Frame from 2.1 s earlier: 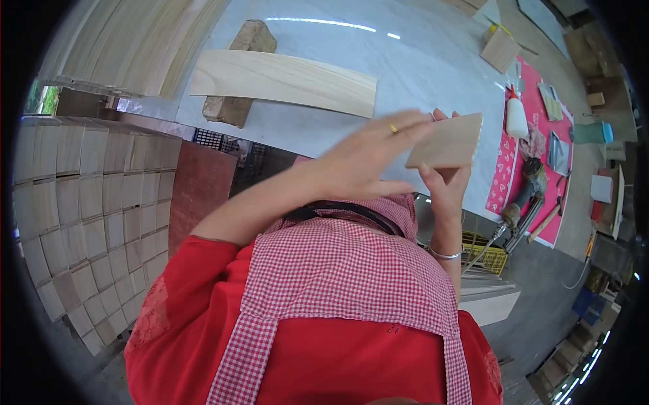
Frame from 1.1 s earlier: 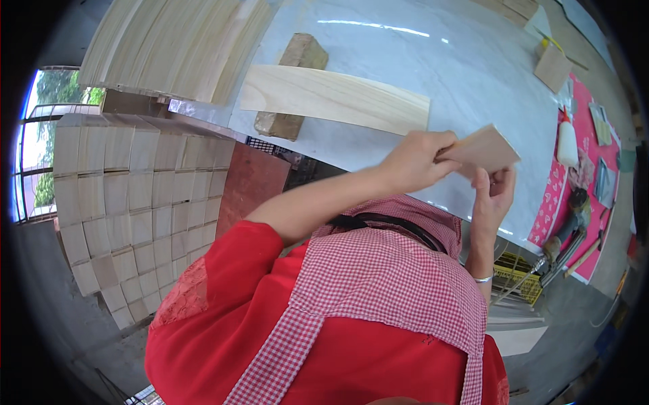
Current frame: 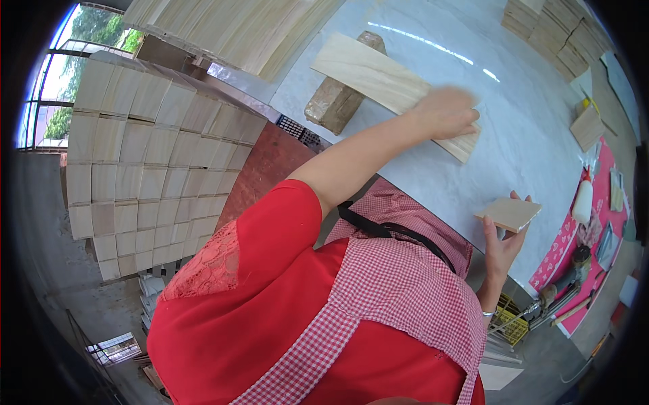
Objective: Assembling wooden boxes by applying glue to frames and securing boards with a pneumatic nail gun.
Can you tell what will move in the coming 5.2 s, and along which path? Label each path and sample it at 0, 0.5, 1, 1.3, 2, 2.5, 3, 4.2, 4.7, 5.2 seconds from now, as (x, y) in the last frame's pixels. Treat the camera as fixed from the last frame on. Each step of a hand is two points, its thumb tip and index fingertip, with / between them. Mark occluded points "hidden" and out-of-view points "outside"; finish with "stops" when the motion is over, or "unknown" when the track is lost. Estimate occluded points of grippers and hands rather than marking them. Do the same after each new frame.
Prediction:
long pale wooden board: (398, 89) (401, 92) (402, 95) (408, 99) (403, 118) (424, 129) (426, 131) hidden (425, 130) (423, 129)
small square wooden panel: (509, 214) (504, 214) (499, 214) (499, 212) (496, 211) (483, 188) (472, 181) (472, 178) (477, 180) (481, 180)
left hand: (472, 132)/(464, 119) (448, 156)/(471, 111) (428, 122)/(446, 91) (435, 116)/(458, 101) (432, 181)/(456, 156) (453, 198)/(497, 154) (459, 195)/(498, 152) unknown
right hand: (486, 216)/(527, 197) (479, 220)/(524, 196) (473, 223)/(519, 193) (474, 223)/(520, 191) (472, 224)/(515, 190) (460, 207)/(499, 166) (456, 198)/(489, 156) (456, 199)/(487, 157) (457, 199)/(489, 154) (440, 226)/(486, 182)

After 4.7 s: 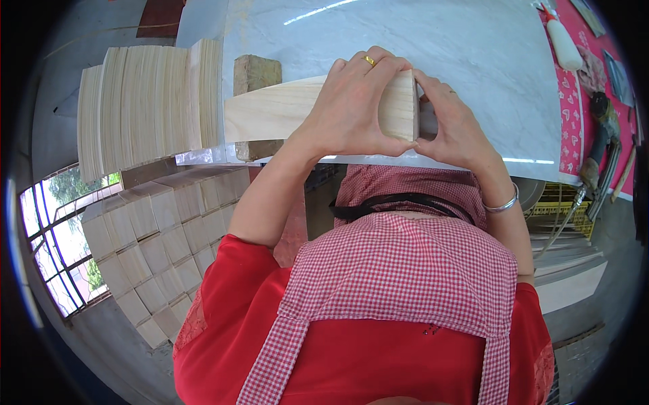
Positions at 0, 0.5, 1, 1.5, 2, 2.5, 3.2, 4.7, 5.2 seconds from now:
long pale wooden board: (316, 107) (316, 108) (316, 107) (317, 106) (322, 103) (312, 102) (321, 89) (320, 96) (308, 99)
small square wooden panel: (417, 107) (415, 107) (414, 105) (414, 105) (417, 106) (425, 103) hidden (437, 110) (408, 133)
pneumatic nail gun: (601, 135) (601, 135) (601, 135) (601, 135) (601, 135) (608, 122) (525, 117) (479, 47) (565, 50)
left hand: (402, 138)/(406, 68) (401, 137)/(404, 67) (404, 137)/(405, 69) (402, 138)/(405, 68) (405, 138)/(407, 66) (412, 131)/(411, 65) (421, 124)/(417, 56) (422, 129)/(404, 70) (410, 121)/(382, 49)
right hand: (417, 138)/(415, 71) (406, 180)/(419, 106) (404, 197)/(416, 127) (412, 196)/(425, 122) (523, 142)/(546, 110) (596, 133)/(611, 129) (534, 172)/(532, 125) (501, 87)/(499, 46) (568, 92)/(576, 70)

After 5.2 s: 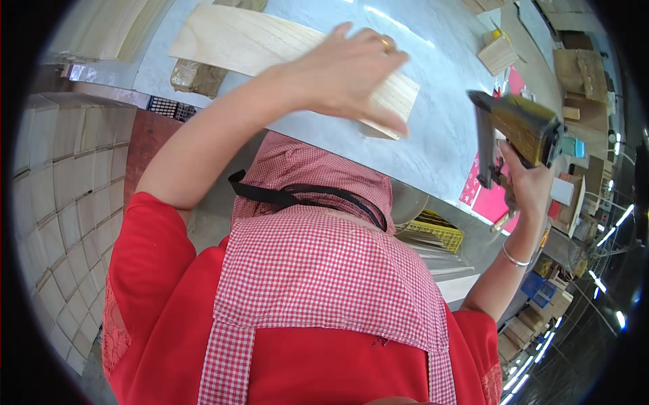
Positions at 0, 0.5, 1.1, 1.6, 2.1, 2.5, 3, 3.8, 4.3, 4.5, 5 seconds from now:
long pale wooden board: (294, 53) (429, 23) (334, 86) (349, 82) (366, 82) (380, 79) (378, 85) (375, 86) (378, 87) (381, 89) (383, 88)
small square wooden panel: (498, 56) (498, 56) (496, 55) (479, 113) (436, 148) (419, 126) (427, 131) (430, 132) (437, 135) stops
pneumatic nail gun: (517, 132) (502, 180) (498, 186) stops
left hand: (385, 122)/(401, 56) outside (282, 91)/(285, 93) (382, 154)/(410, 115) (402, 151)/(437, 107) (414, 146)/(450, 100) (413, 150)/(447, 103) stops
right hand: (502, 153)/(512, 143) (486, 193)/(503, 188) (490, 58)/(509, 69) (468, 126)/(480, 124) (412, 153)/(446, 136) (395, 137)/(434, 114) (392, 140)/(427, 113) (392, 139)/(437, 114) (411, 161)/(432, 152) (412, 159)/(433, 152) (412, 159)/(437, 151)

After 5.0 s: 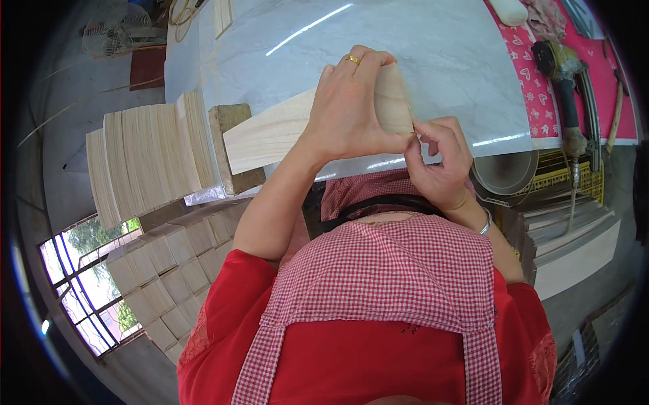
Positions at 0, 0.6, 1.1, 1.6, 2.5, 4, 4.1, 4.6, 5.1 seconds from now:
long pale wooden board: (308, 118) (308, 120) (309, 121) (310, 111) (314, 107) (299, 119) (305, 120) (349, 119) (355, 122)
small square wooden panel: hidden hidden hidden (253, 166) (258, 162) (250, 170) (251, 162) (256, 125) (269, 139)
small square wooden panel: (408, 98) (406, 98) hidden hidden hidden (397, 132) (401, 130) (448, 79) (460, 99)
pneumatic nail gun: (565, 87) (565, 87) (562, 72) (574, 69) (420, 136) (388, 50) (529, 28) (563, 65) (536, 108)
left hand: (401, 132)/(389, 65) (400, 130)/(389, 64) (404, 124)/(391, 61) (412, 119)/(396, 57) (415, 119)/(397, 61) (403, 116)/(358, 61) (355, 101)/(328, 71) (386, 136)/(377, 126) (405, 136)/(389, 89)
right hand: (412, 138)/(417, 116) (410, 189)/(423, 114) (563, 91)/(586, 74) (572, 90)/(583, 74) (513, 147)/(504, 87) (525, 46)/(530, 13) (571, 68)/(578, 46) (563, 94)/(582, 80) (542, 24)/(556, 17)

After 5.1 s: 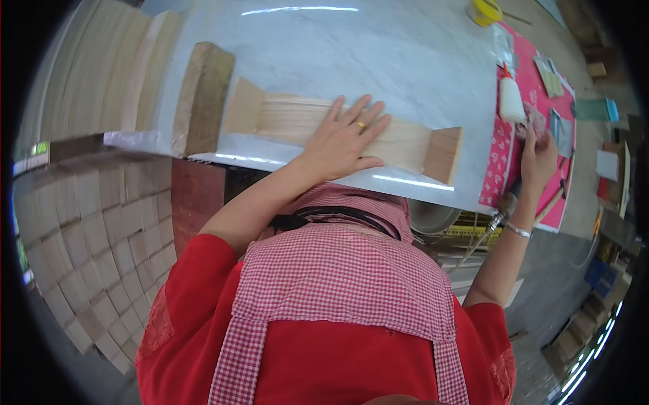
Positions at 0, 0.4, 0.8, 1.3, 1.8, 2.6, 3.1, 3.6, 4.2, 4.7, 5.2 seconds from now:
long pale wooden board: (340, 130) (345, 121) (345, 117) (311, 125) (328, 116) (330, 114) (322, 104) (321, 104) (319, 103) (329, 122) (333, 122)
small square wooden panel: (244, 106) (257, 98) (267, 94) (261, 99) (279, 92) (278, 92) (221, 82) (220, 82) (219, 84) (230, 99) (226, 104)
small square wooden panel: (443, 155) (446, 152) (432, 158) (439, 156) (456, 149) (460, 149) (417, 121) (416, 121) (416, 120) (429, 141) (428, 145)
white glue bottle with red nozzle: (510, 98) (529, 94) (399, 114) (277, 140) (281, 121) (293, 106) (504, 186) (492, 176) (497, 156) (521, 109) (512, 93)
left hand: (379, 162)/(387, 117) (390, 158)/(390, 112) (394, 158)/(393, 113) (386, 144)/(385, 124) (400, 150)/(396, 105) (400, 153)/(397, 108) (356, 134)/(360, 91) unknown
right hand: (527, 131)/(541, 130) (522, 91)/(538, 99) (421, 119)/(452, 85) (298, 148)/(317, 92) (299, 123)/(318, 78) (307, 100)/(332, 64) (531, 189)/(541, 167) (502, 173)/(526, 154) (508, 153)/(526, 137) (522, 113)/(535, 121) (522, 102)/(530, 104)

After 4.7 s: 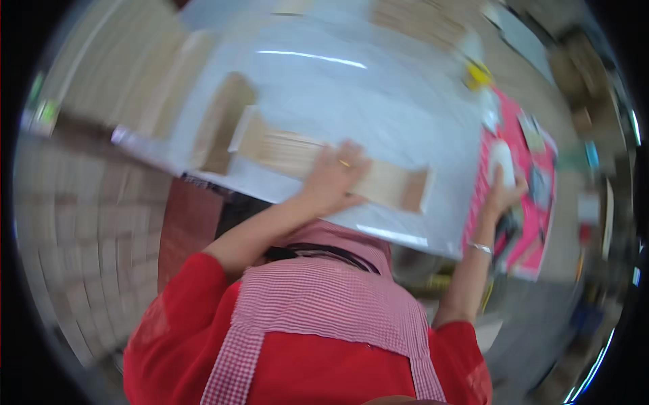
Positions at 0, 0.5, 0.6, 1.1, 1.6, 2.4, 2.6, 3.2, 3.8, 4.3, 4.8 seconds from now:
small square wooden panel: (416, 190) (415, 193) (415, 193) (415, 193) (415, 193) (415, 193) (415, 193) (419, 191) (398, 181) stops
white glue bottle with red nozzle: (500, 164) (494, 151) stops
long pale wooden board: hidden (171, 72) (175, 73) (161, 65) (262, 50) (406, 104) (351, 92) (320, 151) (317, 159) (321, 155) (322, 154)
left hand: (362, 201)/(367, 164) (178, 91)/(161, 84) (172, 102)/(156, 95) (151, 86)/(149, 89) (203, 59)/(209, 53) (374, 98)/(425, 67) (422, 182)/(483, 121) (390, 198)/(416, 141) (376, 202)/(400, 148) stops
right hand: (501, 167)/(513, 174) (503, 158)/(510, 160) (504, 165)/(510, 165) (505, 176)/(518, 176) (476, 143)/(483, 126) (456, 155)/(462, 145) (446, 160)/(450, 145) (404, 215)/(431, 167) (376, 208)/(399, 156) stops

